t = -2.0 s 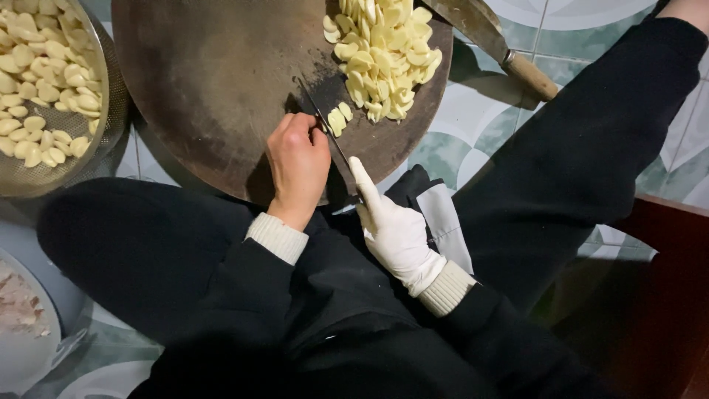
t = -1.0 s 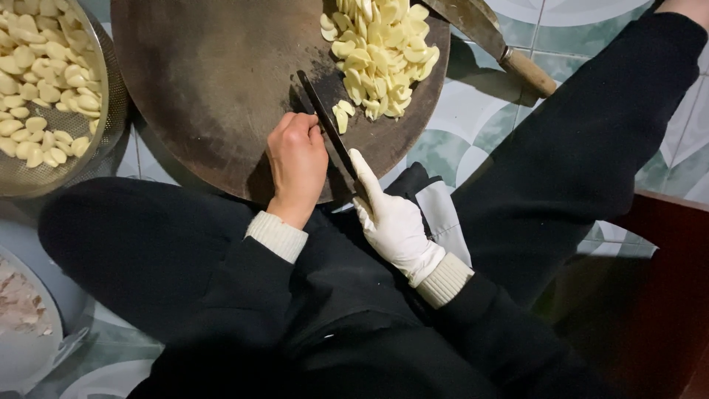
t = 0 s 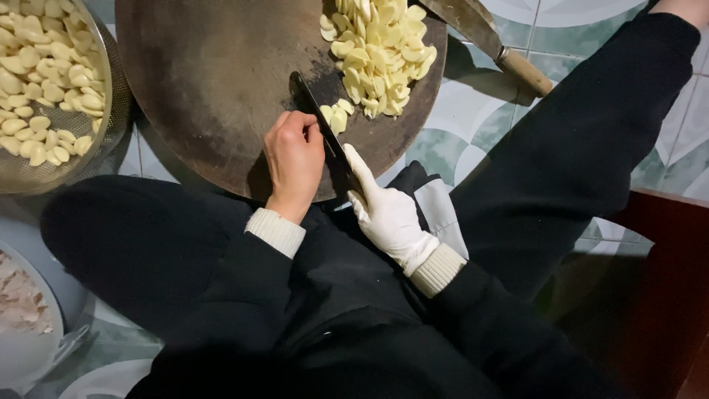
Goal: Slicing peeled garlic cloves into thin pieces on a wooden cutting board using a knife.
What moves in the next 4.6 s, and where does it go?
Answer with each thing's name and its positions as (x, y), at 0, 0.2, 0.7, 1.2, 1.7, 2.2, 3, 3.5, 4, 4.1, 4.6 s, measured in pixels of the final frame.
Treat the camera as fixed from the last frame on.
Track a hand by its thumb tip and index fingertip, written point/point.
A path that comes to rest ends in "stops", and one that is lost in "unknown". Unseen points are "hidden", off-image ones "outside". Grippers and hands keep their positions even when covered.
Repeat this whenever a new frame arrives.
narrow knife with brown wooden handle: (332, 145) (335, 141) (380, 129) (399, 109) (524, 120) (444, 153) (454, 133) stops
broad knife with pale wooden handle: (483, 35) (483, 35) (483, 35) (483, 35) (483, 35) (483, 35) (610, 100) hidden hidden hidden outside
handful of peeled garlic cloves: hidden hidden hidden hidden hidden hidden hidden (63, 83) (128, 46) (205, 59) (277, 56)
small bunch of garlic slices: (336, 115) (336, 115) (373, 88) (355, 59) (353, 59) hidden hidden hidden hidden hidden hidden
left hand: (313, 126)/(315, 120) (312, 124)/(315, 117) (277, 119)/(272, 108) (357, 111)/(404, 83) (304, 53)/(306, 8) (347, 67)/(339, 45) (92, 51)/(28, 29) (87, 84)/(63, 71) (157, 53)/(144, 39) (230, 69)/(216, 44) (282, 78)/(277, 46)
right hand: (354, 199)/(352, 149) (355, 193)/(353, 144) (395, 170)/(392, 117) (415, 166)/(431, 108) (490, 183)/(519, 139) (445, 175)/(456, 160) (599, 151)/(586, 144) unknown

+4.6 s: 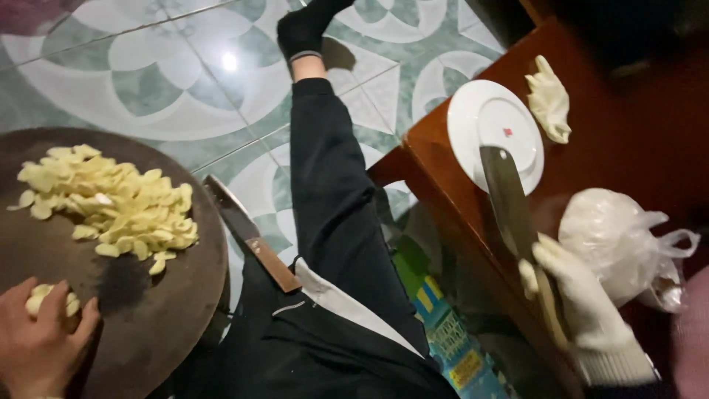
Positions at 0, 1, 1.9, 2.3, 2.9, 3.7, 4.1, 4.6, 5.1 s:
broad knife with pale wooden handle: (516, 227) (539, 149) hidden hidden (183, 265) (151, 267) (158, 271) (146, 258) (160, 271)
handful of peeled garlic cloves: (53, 299) (35, 297) (37, 306) (4, 309) outside stops
peeled garlic clove: hidden hidden (125, 262) (125, 262) (107, 277) (111, 268) (116, 267) (113, 271) hidden
left hand: (88, 303)/(62, 287) (141, 286)/(131, 270) (47, 299)/outside (97, 283)/(62, 275) (109, 286)/(103, 280) (114, 272)/(109, 263) (111, 278)/(109, 267) (110, 270)/(109, 264) (105, 278)/(108, 275)
right hand: (539, 250)/(521, 247) (555, 192)/(556, 169) unknown

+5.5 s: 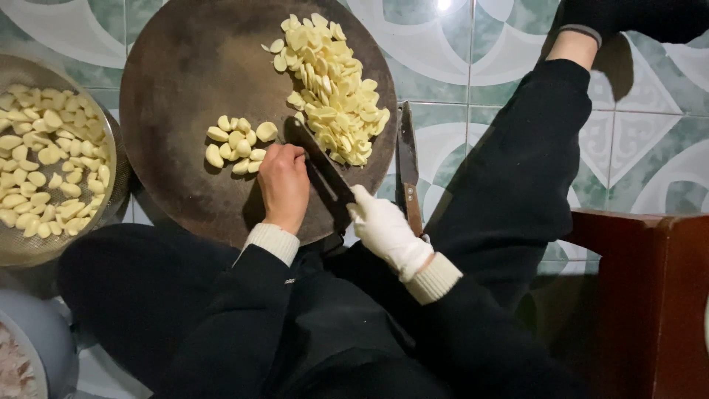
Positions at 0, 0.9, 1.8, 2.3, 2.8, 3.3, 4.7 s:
broad knife with pale wooden handle: (329, 168) (334, 188) (333, 181) (334, 168) (328, 171) (327, 172) (331, 177)
peeled garlic clove: (266, 131) (270, 132) (302, 158) stops
left hand: (300, 159)/(302, 154) (278, 146)/(278, 135) (296, 160)/(298, 153) (296, 160)/(300, 151) (294, 161)/(300, 156) (291, 162)/(297, 158) (290, 163)/(294, 165)
right hand: (350, 211)/(352, 199) (359, 220)/(362, 215) (364, 225)/(357, 206) (362, 217)/(360, 202) (360, 218)/(357, 205) stops

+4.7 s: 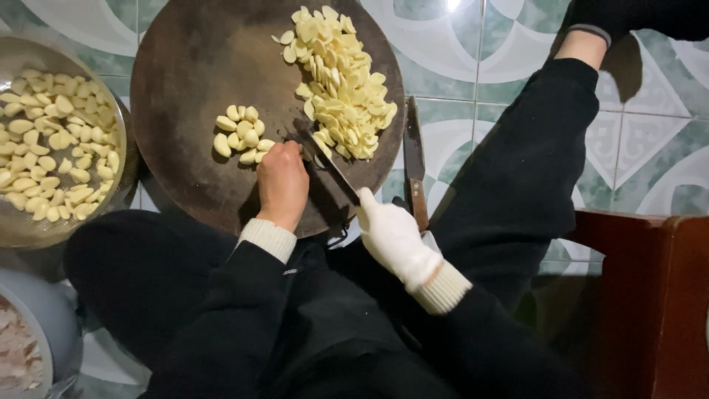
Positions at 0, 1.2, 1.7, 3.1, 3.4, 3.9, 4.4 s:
broad knife with pale wooden handle: (336, 171) (327, 176) (328, 178) (346, 185) (346, 183) (344, 181) (336, 171)
peeled garlic clove: (266, 145) (266, 145) (266, 145) (308, 149) (307, 148) (309, 153) (308, 154)
left hand: (295, 155)/(299, 157) (296, 151)/(299, 146) (299, 155)/(299, 151) (310, 151)/(304, 149) stops
right hand: (362, 213)/(363, 202) (352, 215)/(357, 205) (349, 216)/(356, 209) (363, 224)/(369, 216) (361, 223)/(367, 211) (370, 226)/(370, 210) (361, 213)/(363, 202)

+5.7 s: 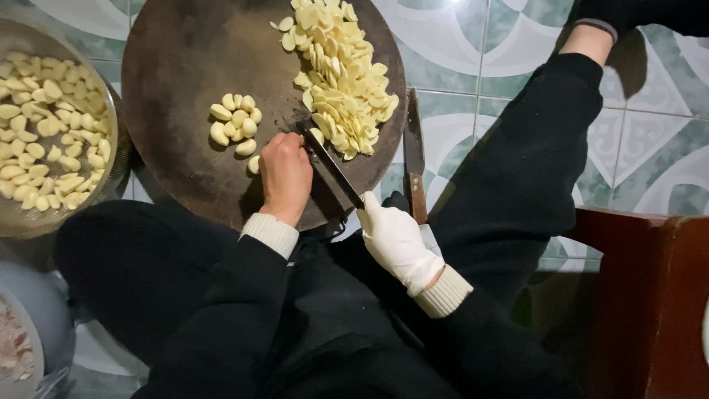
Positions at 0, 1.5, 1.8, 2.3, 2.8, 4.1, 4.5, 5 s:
broad knife with pale wooden handle: (338, 174) (349, 161) (333, 177) (334, 174) (328, 167) (327, 169) (338, 172) (327, 170)
peeled garlic clove: (254, 164) (263, 160) (291, 150) (298, 149) stops
left hand: (302, 146)/(304, 142) (272, 168)/(264, 155) (299, 160)/(290, 146) (293, 156)/(293, 145) (294, 151)/(297, 144) (294, 152)/(292, 146) (296, 151)/(297, 148) (296, 154)/(298, 148)
right hand: (360, 213)/(366, 203) (367, 200)/(370, 195) (358, 215)/(363, 214) (362, 216)/(363, 204) (354, 205)/(359, 200) (351, 209)/(358, 201) (360, 211)/(367, 207) (351, 209)/(359, 201)

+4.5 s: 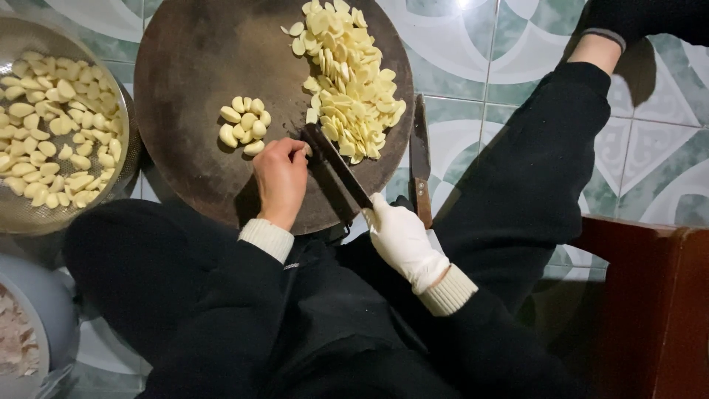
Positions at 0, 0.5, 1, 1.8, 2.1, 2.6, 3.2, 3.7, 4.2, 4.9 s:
broad knife with pale wooden handle: (345, 173) (333, 171) (333, 173) (339, 180) (355, 161) (351, 165) (339, 174) (336, 171) (332, 169) (331, 163)
peeled garlic clove: hidden hidden (260, 130) (261, 130) (284, 136) (306, 147) stops
left hand: (303, 152)/(304, 148) (303, 154)/(305, 149) (300, 155)/(302, 151) (271, 140)/(265, 128) (291, 142)/(284, 130) (305, 153)/(305, 144) stops
right hand: (365, 213)/(372, 209) (357, 211)/(365, 203) (357, 212)/(365, 207) (360, 215)/(369, 214) (371, 200)/(380, 202) (374, 206)/(373, 192) (364, 219)/(364, 210) (362, 218)/(365, 205) (359, 212)/(364, 202) (357, 207)/(362, 201)

